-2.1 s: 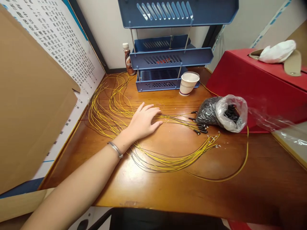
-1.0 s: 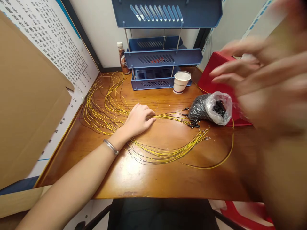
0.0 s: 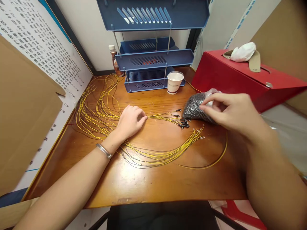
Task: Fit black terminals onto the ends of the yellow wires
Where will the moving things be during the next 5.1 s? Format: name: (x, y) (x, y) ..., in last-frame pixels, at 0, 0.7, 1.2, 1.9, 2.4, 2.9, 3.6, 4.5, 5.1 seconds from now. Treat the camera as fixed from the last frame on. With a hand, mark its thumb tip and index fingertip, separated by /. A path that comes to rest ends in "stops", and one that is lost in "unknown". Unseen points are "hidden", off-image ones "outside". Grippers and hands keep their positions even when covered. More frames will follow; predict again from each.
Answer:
single yellow wire: hidden (192, 134) (180, 130) (163, 132) (161, 130) (151, 117) (155, 125) (155, 124) (151, 125)
left hand: (147, 117)/(144, 118) (162, 132)/(160, 129) (162, 126)/(163, 129) (165, 135)/(165, 131) (160, 133)/(163, 132) (139, 106)/(137, 109) (153, 114)/(156, 118) (153, 113)/(157, 119) (149, 108)/(149, 118)
right hand: (203, 108)/(203, 109) (192, 131)/(197, 135) (183, 113)/(185, 116) (164, 133)/(162, 134) (159, 134)/(164, 126) (159, 128)/(161, 129) (156, 132)/(156, 136) (156, 131)/(151, 135) (152, 135)/(150, 138)

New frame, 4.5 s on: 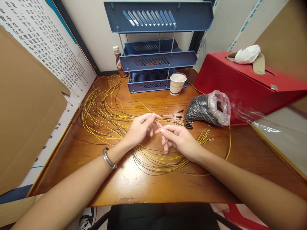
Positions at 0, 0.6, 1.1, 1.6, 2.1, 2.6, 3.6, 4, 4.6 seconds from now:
single yellow wire: (158, 125) (154, 126) (147, 124) (154, 127) (148, 127) (165, 132) (151, 127) (154, 129) (155, 131)
left hand: (156, 113)/(160, 120) (152, 109)/(152, 119) (134, 100)/(138, 107) (152, 110)/(154, 120) (132, 100)/(136, 109) (164, 130)/(169, 130) (143, 104)/(143, 111) (153, 112)/(159, 123) (154, 111)/(159, 126)
right hand: (159, 131)/(154, 135) (155, 135)/(153, 138) (153, 141)/(151, 142) (152, 138)/(152, 139) (153, 142)/(152, 142) (152, 139)/(157, 148) (152, 142)/(155, 149) (154, 140)/(152, 147) (153, 143)/(155, 151)

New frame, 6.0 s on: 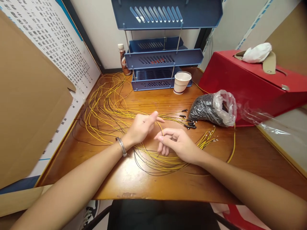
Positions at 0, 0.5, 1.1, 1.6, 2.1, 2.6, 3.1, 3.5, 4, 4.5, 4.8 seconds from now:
single yellow wire: (161, 128) (158, 126) (165, 118) (169, 122) (170, 123) (170, 123) (170, 123) (168, 123) (168, 132) (163, 126) (166, 125)
left hand: (160, 111)/(158, 131) (156, 105)/(159, 124) (163, 117)/(156, 129) (167, 124)/(166, 132) (170, 128)/(171, 132) (171, 132)/(171, 137) (172, 133)/(171, 139) (173, 133)/(170, 140) (172, 137)/(164, 143) (162, 119)/(157, 126) (167, 123)/(161, 130)
right hand: (156, 137)/(157, 145) (157, 136)/(157, 144) (166, 124)/(163, 131) (168, 119)/(165, 124) (167, 118)/(161, 121) (168, 117)/(162, 120) (168, 117)/(162, 119) (168, 119)/(163, 120) (168, 133)/(163, 130) (167, 128)/(166, 134) (170, 126)/(165, 125)

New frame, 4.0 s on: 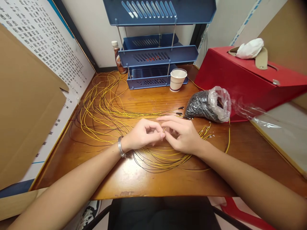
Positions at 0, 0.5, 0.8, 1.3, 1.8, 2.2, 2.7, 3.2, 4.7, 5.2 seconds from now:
single yellow wire: (164, 130) (159, 125) (162, 123) (163, 121) (164, 119) (165, 120) (164, 121) stops
left hand: (168, 135)/(160, 141) (158, 117)/(153, 125) (163, 121)/(157, 128) (165, 122)/(161, 125) (162, 123)/(162, 116) (162, 122)/(163, 122) (161, 123)/(163, 123) (162, 125)/(166, 121) (160, 122)/(159, 123) (164, 126)/(165, 122)
right hand: (165, 131)/(159, 129) (163, 126)/(163, 132) (166, 124)/(161, 123) (164, 122)/(162, 124) (167, 120)/(165, 123) (167, 121)/(165, 124) (167, 123)/(163, 124) (167, 122)/(165, 125) stops

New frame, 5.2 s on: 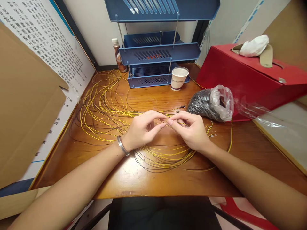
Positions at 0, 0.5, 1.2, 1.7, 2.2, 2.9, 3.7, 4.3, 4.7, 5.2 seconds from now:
left hand: (165, 125)/(166, 121) (164, 123)/(165, 124) (163, 123)/(163, 123) (163, 122)/(162, 125) (163, 120)/(160, 129) (163, 123)/(166, 119) (163, 122)/(163, 123) (163, 121)/(162, 125) (163, 122)/(162, 126) (164, 122)/(161, 131)

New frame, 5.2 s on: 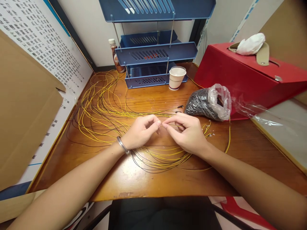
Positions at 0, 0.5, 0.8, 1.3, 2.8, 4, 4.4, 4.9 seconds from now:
left hand: (162, 123)/(159, 132) (165, 122)/(159, 133) (161, 117)/(158, 130) (159, 122)/(162, 120) (159, 123)/(156, 128) (160, 126)/(162, 123) (160, 124)/(159, 126) (158, 122)/(156, 128)

